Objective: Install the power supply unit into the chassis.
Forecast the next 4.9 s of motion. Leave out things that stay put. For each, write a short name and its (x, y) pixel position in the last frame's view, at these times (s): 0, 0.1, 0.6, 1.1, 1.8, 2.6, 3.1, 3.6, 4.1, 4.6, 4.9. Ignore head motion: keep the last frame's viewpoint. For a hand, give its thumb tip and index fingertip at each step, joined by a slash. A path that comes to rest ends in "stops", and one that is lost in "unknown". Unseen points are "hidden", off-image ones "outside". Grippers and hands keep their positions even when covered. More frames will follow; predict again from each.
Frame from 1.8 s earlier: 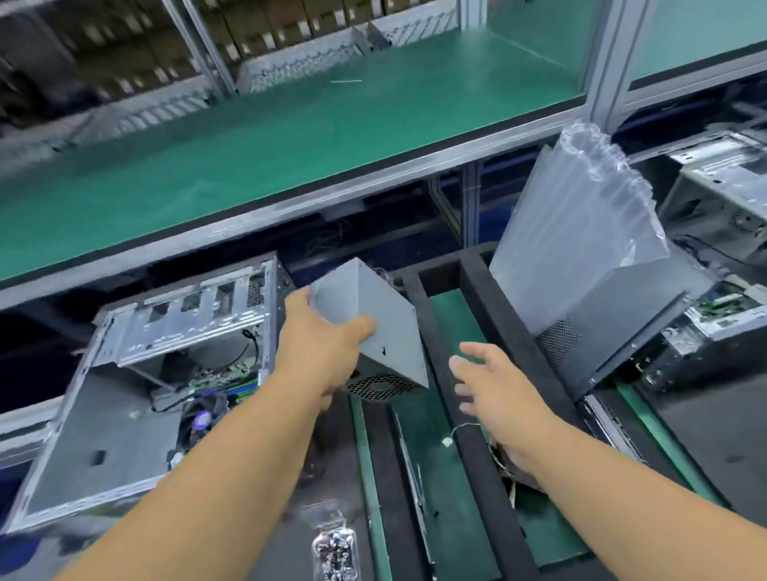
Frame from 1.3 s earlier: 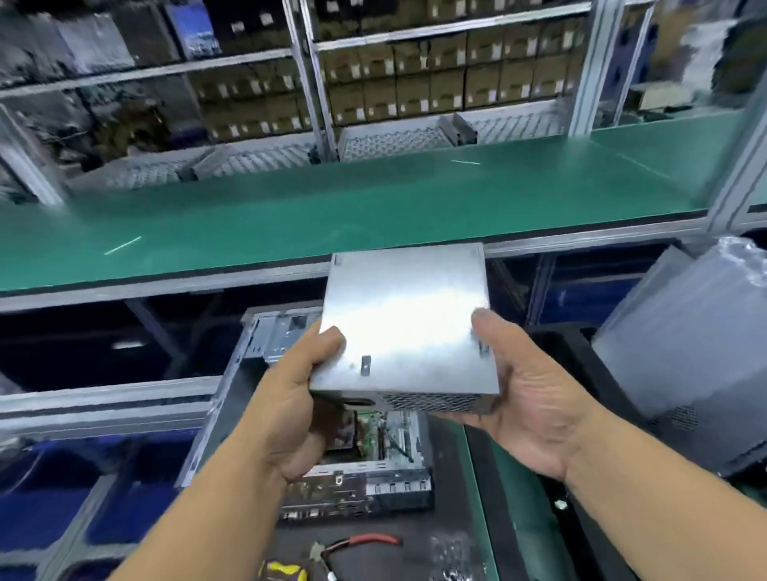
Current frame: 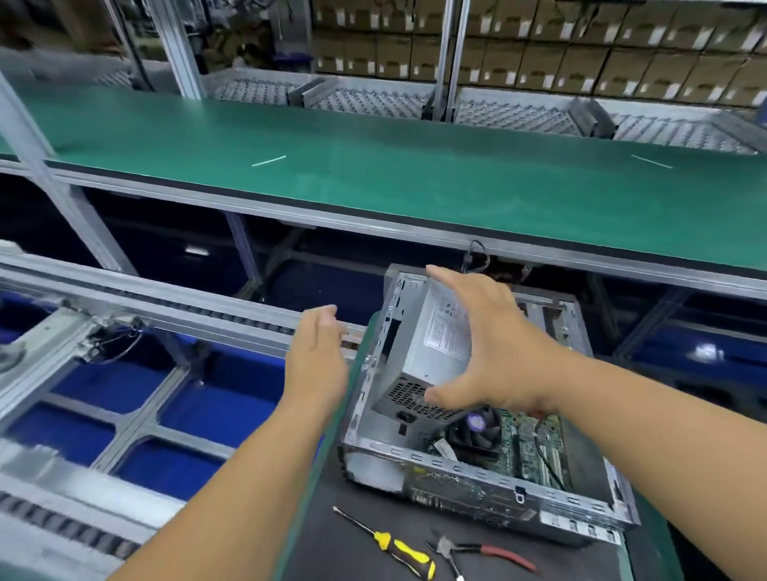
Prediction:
grey metal power supply unit: (428, 353) (420, 357) (411, 383) (404, 383) (386, 379) (397, 388) (397, 389) (392, 404) (389, 400) (387, 408) (385, 409)
left hand: (328, 316)/(344, 307) (323, 334)/(337, 330) (341, 366)/(358, 371) (342, 363)/(362, 370) (376, 384)/(379, 376) (408, 388)/(383, 376) (400, 379)/(372, 377) (366, 363)/(371, 378) (361, 411)/(360, 385) (357, 407)/(365, 384) (365, 413)/(364, 389)
right hand: (426, 401)/(430, 263) (416, 407)/(422, 279) (403, 450)/(405, 321) (394, 435)/(404, 334) (384, 393)/(388, 340) (403, 372)/(414, 359) (405, 370)/(411, 360) (402, 362)/(402, 371) (393, 353)/(391, 366) (386, 355)/(404, 374) (390, 356)/(394, 379)

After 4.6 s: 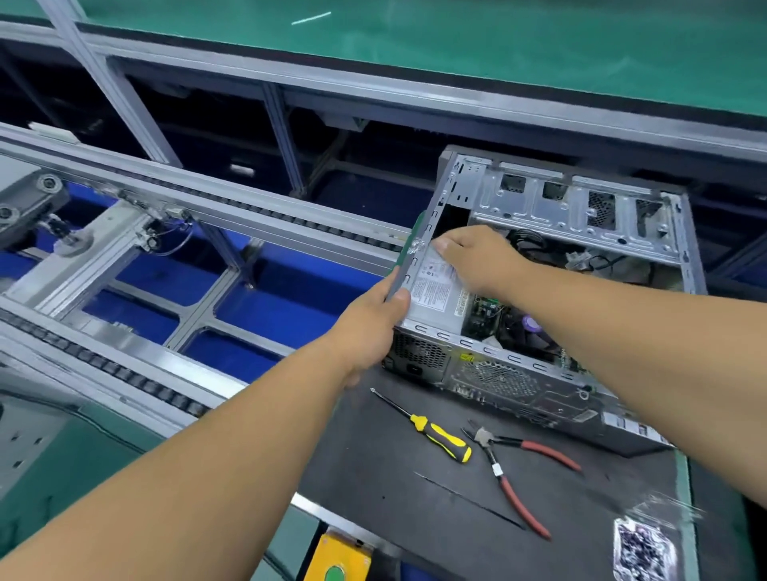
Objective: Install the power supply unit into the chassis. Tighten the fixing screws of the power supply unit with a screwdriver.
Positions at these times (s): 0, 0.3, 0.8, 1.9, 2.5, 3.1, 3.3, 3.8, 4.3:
yellow and black screwdriver: (429, 429) (429, 429) (429, 429) (455, 428) outside outside outside outside outside
left hand: (403, 289)/(413, 268) (412, 293)/(411, 274) (394, 306)/(385, 328) (443, 441)/(449, 428) (596, 524)/(609, 495) (616, 559)/(639, 563) (622, 562)/(640, 556) (652, 560)/(653, 558) (651, 560)/(659, 560)
right hand: (438, 240)/(459, 260) (443, 241)/(447, 265) (435, 242)/(445, 255) (609, 531)/(603, 508) outside outside outside outside outside

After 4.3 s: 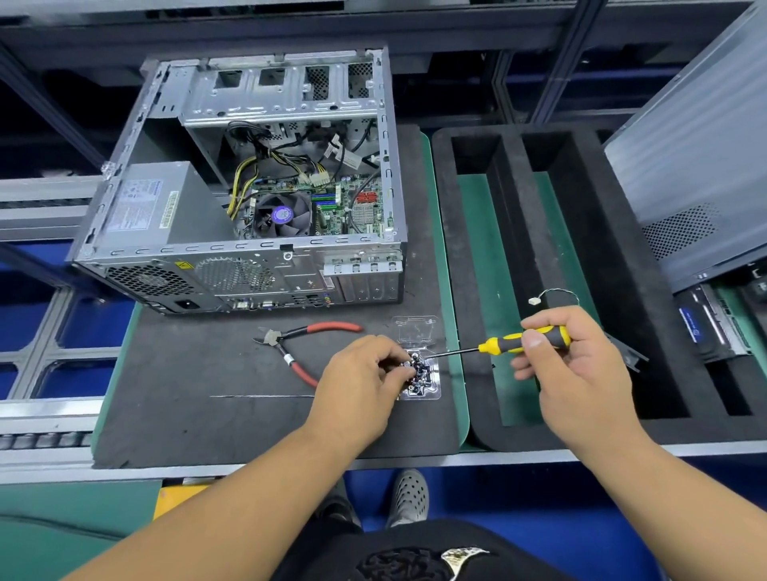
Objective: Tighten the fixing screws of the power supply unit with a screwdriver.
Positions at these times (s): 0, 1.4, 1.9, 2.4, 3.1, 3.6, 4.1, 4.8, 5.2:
yellow and black screwdriver: (502, 344) (495, 346) (494, 352) (493, 352) (507, 331) (505, 340) (339, 313) (193, 347) (199, 329)
left hand: (407, 368)/(407, 365) (421, 365)/(422, 353) (372, 348)/(376, 356) (364, 359)/(388, 350) (412, 343)/(413, 350) (403, 343)/(422, 344) (235, 340)/(250, 336) (113, 368)/(122, 380) (100, 336)/(124, 362)
right hand: (529, 333)/(526, 330) (521, 336)/(517, 331) (519, 344)/(517, 341) (516, 340)/(514, 339) (540, 322)/(533, 317) (538, 330)/(531, 326) (376, 297)/(357, 298) (239, 323)/(206, 327) (239, 312)/(211, 310)

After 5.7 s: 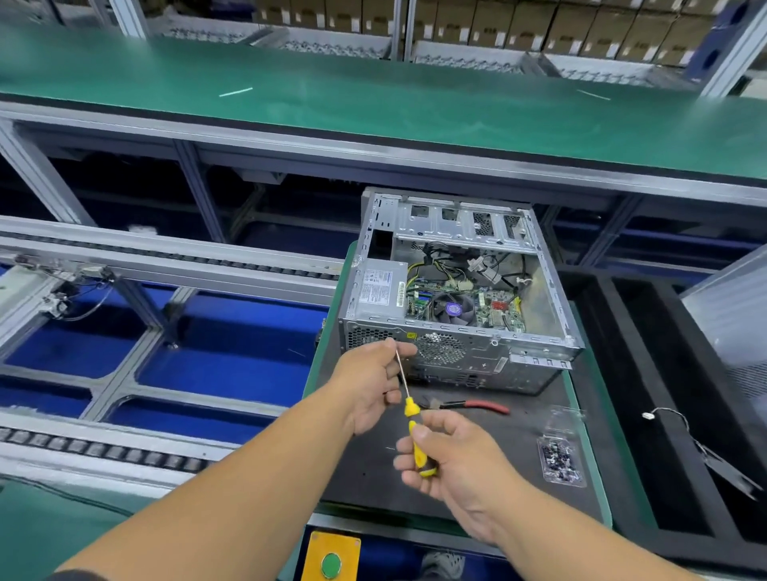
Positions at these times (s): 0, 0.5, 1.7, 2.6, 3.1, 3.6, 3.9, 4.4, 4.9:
yellow and black screwdriver: (413, 419) (405, 406) (397, 398) (388, 397) (388, 393) (389, 394) (392, 393) (399, 414) (394, 415)
left hand: (392, 344)/(414, 356) (390, 341)/(414, 346) (365, 387)/(383, 392) (415, 421)/(398, 431) (402, 400)/(401, 425) (394, 398)/(404, 424) (381, 430)/(393, 433) (340, 350)/(343, 357) (362, 348)/(364, 352)
right hand: (412, 429)/(410, 424) (402, 410)/(394, 409) (386, 395)/(375, 410) (381, 361)/(378, 377) (387, 355)/(376, 366) (391, 352)/(380, 358) (395, 354)/(382, 359) (378, 374)/(378, 388) (368, 376)/(367, 390)

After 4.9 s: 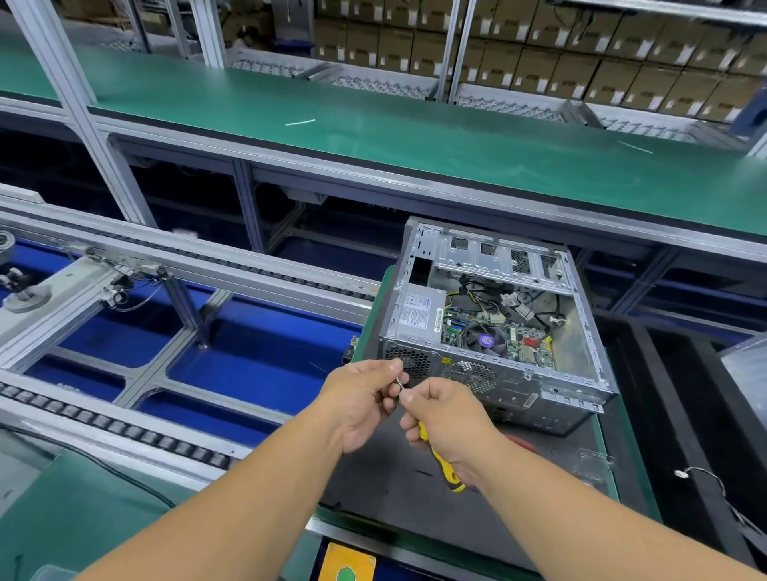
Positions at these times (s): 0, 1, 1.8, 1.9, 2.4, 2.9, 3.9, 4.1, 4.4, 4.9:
yellow and black screwdriver: (427, 435) (402, 411) (376, 405) (379, 402) (377, 401) (377, 400) (378, 397) stops
left hand: (401, 366)/(402, 371) (391, 351)/(393, 356) (358, 432)/(368, 447) (362, 429)/(382, 456) (377, 420)/(383, 432) (379, 404)/(390, 425) (376, 404)/(385, 427) (383, 408)/(385, 422) (380, 404)/(390, 412) (383, 396)/(392, 415)
right hand: (405, 394)/(403, 407) (390, 363)/(385, 375) (376, 358)/(373, 364) (379, 363)/(373, 365) (378, 362)/(369, 371) (387, 361)/(370, 367) stops

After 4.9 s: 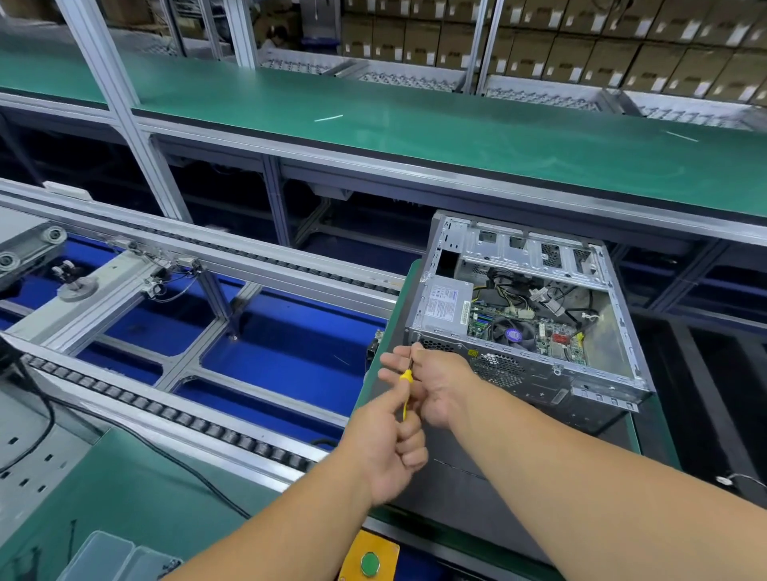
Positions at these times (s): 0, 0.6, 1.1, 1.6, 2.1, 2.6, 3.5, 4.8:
yellow and black screwdriver: (406, 385) (455, 434) (442, 399) (453, 395) (459, 396) (456, 407) (438, 407) (403, 432)
left hand: (409, 387)/(418, 405) (373, 446)/(394, 436) (392, 395)/(410, 385) (414, 373)/(426, 362) (415, 385)/(428, 367) (429, 362)/(431, 377) (426, 370)/(425, 381) (403, 379)/(408, 387)
right hand: (415, 349)/(396, 358) (441, 387)/(423, 393) (450, 408)/(433, 416) (462, 404)/(443, 409) (464, 402)/(448, 406) (459, 411)/(444, 415) (443, 410)/(432, 423) (403, 407)/(394, 407)

